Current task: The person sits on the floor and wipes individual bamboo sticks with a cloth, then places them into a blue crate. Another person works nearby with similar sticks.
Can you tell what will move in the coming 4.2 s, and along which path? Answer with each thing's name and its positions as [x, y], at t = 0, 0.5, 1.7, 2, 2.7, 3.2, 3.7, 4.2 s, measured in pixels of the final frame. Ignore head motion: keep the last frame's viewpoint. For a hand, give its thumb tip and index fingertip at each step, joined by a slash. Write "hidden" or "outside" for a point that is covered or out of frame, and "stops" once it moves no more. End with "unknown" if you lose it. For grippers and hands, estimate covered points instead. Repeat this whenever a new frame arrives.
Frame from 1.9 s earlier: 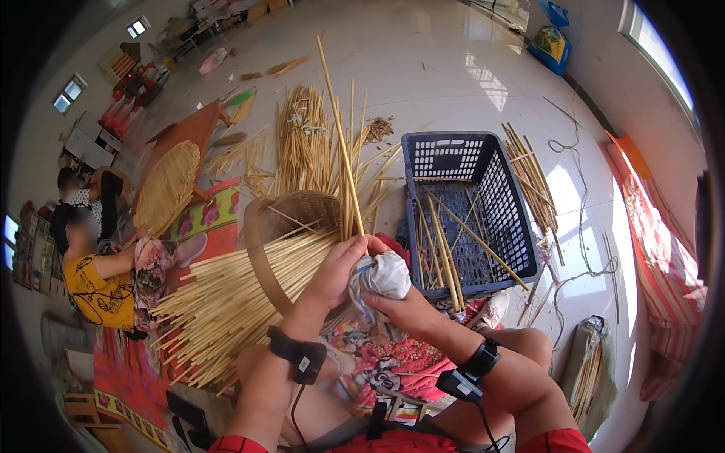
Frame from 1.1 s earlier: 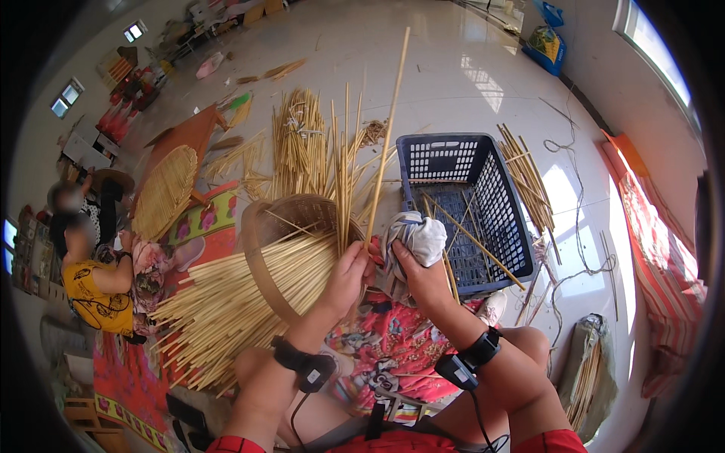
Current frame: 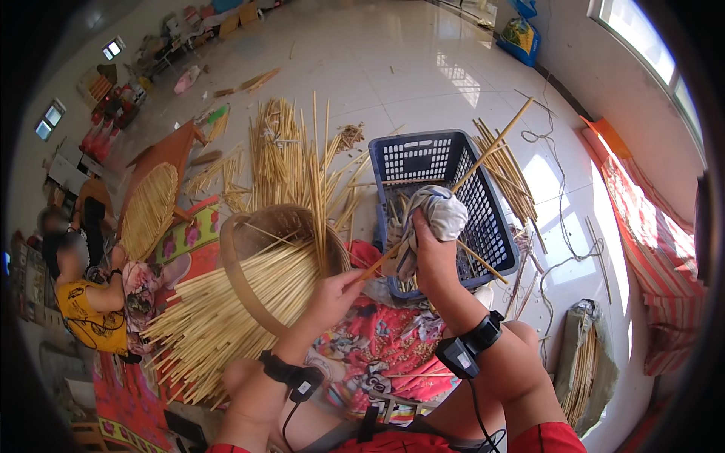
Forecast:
striped grey-white cloth: [434, 217] [456, 201] [347, 291] [344, 310] [468, 193] [497, 198] [491, 200] [479, 199]
bamboo stick: [453, 190] [444, 192] [266, 185] [213, 205] [360, 239] [405, 292] [444, 289] [444, 289]
left hand: [363, 284]/[367, 276] [362, 300]/[368, 314] [302, 238]/[316, 239] [239, 223]/[251, 222] [357, 276]/[358, 284] [405, 298]/[401, 310] [412, 275]/[413, 283] [335, 265]/[338, 269]
right hand: [419, 212]/[421, 203] [440, 193]/[440, 185] [333, 311]/[329, 294] [343, 328]/[340, 314] [469, 183]/[462, 172] [510, 174]/[502, 169] [504, 175]/[495, 172] [490, 174]/[481, 171]

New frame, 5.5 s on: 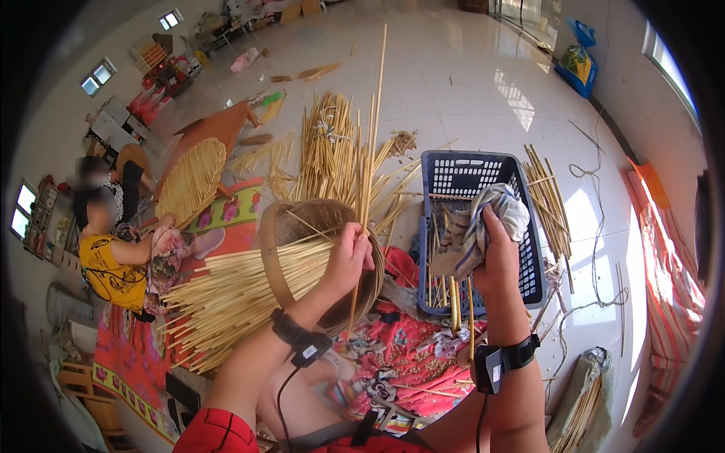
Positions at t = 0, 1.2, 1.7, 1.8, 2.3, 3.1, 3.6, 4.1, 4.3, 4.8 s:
striped grey-white cloth: [485, 226] [520, 222] [487, 233] [513, 226] [435, 251] [378, 294] [418, 256] [508, 227] [560, 229] [593, 246]
thin bamboo stick: [368, 187] [490, 246] [495, 214] [508, 225] [463, 180] [302, 182] [459, 152] [501, 224] [504, 240] [490, 251]
left hand: [365, 237]/[367, 237] [374, 306]/[380, 314] [403, 298]/[407, 298] [392, 300]/[393, 300] [401, 295]/[403, 308] [328, 220]/[339, 226] [379, 261]/[387, 257] [386, 277]/[390, 268] [366, 279]/[374, 273] [347, 275]/[355, 270]
right hand: [485, 209]/[480, 203] [527, 207]/[523, 198] [479, 220]/[480, 212] [511, 209]/[510, 204] [417, 251]/[424, 237] [362, 309]/[362, 293] [396, 263]/[402, 248] [501, 213]/[498, 210] [570, 209]/[564, 206] [613, 235]/[606, 228]

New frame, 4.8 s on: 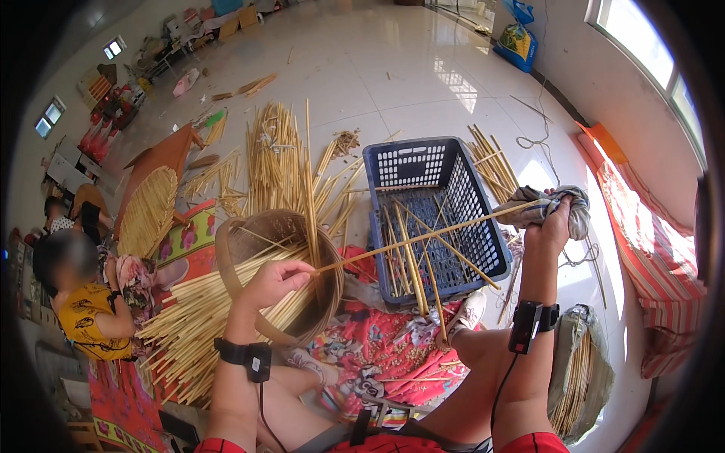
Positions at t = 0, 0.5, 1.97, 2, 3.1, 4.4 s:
striped grey-white cloth: [549, 210] [515, 205] [499, 204] [499, 204] [447, 211] [426, 211]
thin bamboo stick: [442, 231] [371, 185] [412, 288] stops
thick bamboo stick: hidden hidden hidden hidden [311, 207] [274, 178]
left hand: [307, 278]/[314, 271] [317, 265]/[325, 261] [394, 283]/[395, 281] [392, 281]/[393, 280] [320, 260]/[312, 260] [291, 220]/[293, 213]
right hand: [568, 195]/[560, 190] [541, 188]/[528, 181] [523, 184]/[508, 177] [523, 184]/[508, 177] [479, 181]/[456, 176] [442, 186]/[422, 186]

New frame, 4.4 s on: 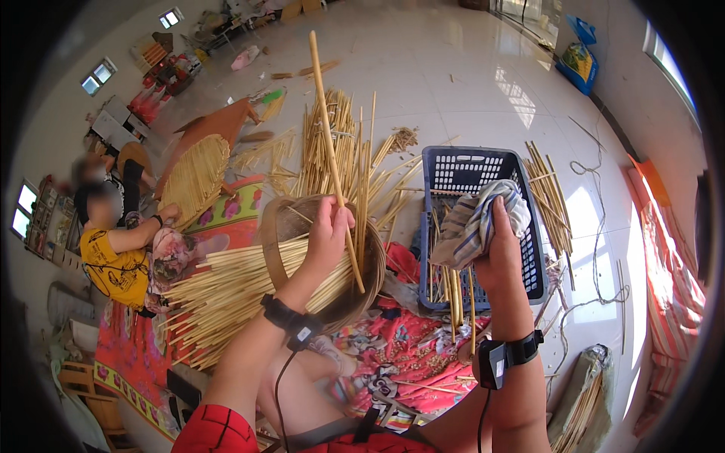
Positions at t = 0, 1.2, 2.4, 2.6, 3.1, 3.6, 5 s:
striped grey-white cloth: [480, 223] [465, 239] [524, 219] [518, 221] [446, 243] [389, 285] [423, 265]
thick bamboo stick: [334, 164] [475, 220] [499, 239] [499, 235] [448, 215] [363, 235] [288, 176]
left hand: [346, 209]/[348, 203] [428, 293]/[434, 290] [403, 303]/[402, 296] [403, 301]/[403, 296] [397, 275]/[397, 272] [366, 247]/[375, 251] [311, 221]/[321, 221]
right hand: [500, 201]/[481, 198] [463, 227]/[467, 217] [529, 201]/[526, 197] [518, 205]/[517, 200] [429, 246]/[429, 237] [372, 301]/[373, 282] [403, 278]/[408, 262]

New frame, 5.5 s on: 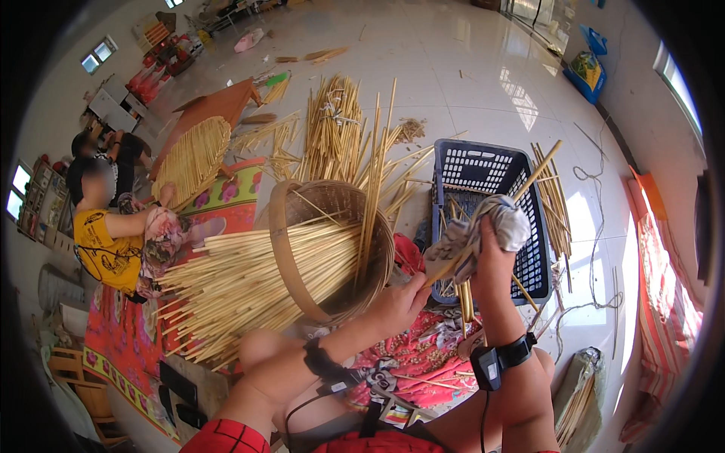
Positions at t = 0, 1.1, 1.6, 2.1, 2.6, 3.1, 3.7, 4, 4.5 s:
striped grey-white cloth: [485, 231] [523, 226] [504, 233] [561, 229] [461, 247] [410, 280] [409, 285] [406, 287] [410, 282]
thick bamboo stick: [494, 217] [518, 228] [517, 219] [514, 250] [471, 212] [383, 215] [377, 204] [344, 175] [354, 171]
left hand: [427, 291]/[427, 282] [425, 299]/[425, 306] [424, 297]/[420, 288] [402, 292]/[398, 284] [424, 287]/[416, 284] [392, 246]/[403, 247] [388, 242]/[409, 247] [381, 235]/[385, 238] [380, 235]/[388, 229]
right hand: [489, 220]/[490, 214] [519, 212]/[517, 207] [513, 217]/[512, 213] [577, 213]/[571, 207] [444, 245]/[446, 236] [391, 298]/[391, 279] [391, 302]/[390, 282] [387, 305]/[388, 283] [391, 298]/[390, 276]

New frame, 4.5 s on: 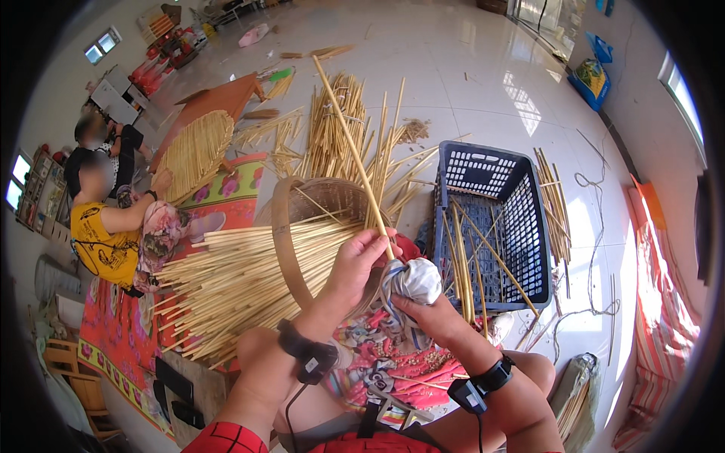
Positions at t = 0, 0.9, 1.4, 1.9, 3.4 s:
striped grey-white cloth: [412, 284] [562, 233] [569, 239] [584, 245] [571, 245]
thick bamboo stick: [359, 170] [520, 252] [490, 255] [475, 229] [509, 273]
left hand: [384, 236]/[392, 231] [414, 295]/[418, 282] [382, 280]/[385, 271] [358, 265]/[363, 258] [409, 314]/[411, 317]
right hand: [393, 300]/[393, 278] [578, 215]/[573, 210] [590, 224]/[583, 218] [611, 236]/[597, 224] [590, 228]/[583, 225]

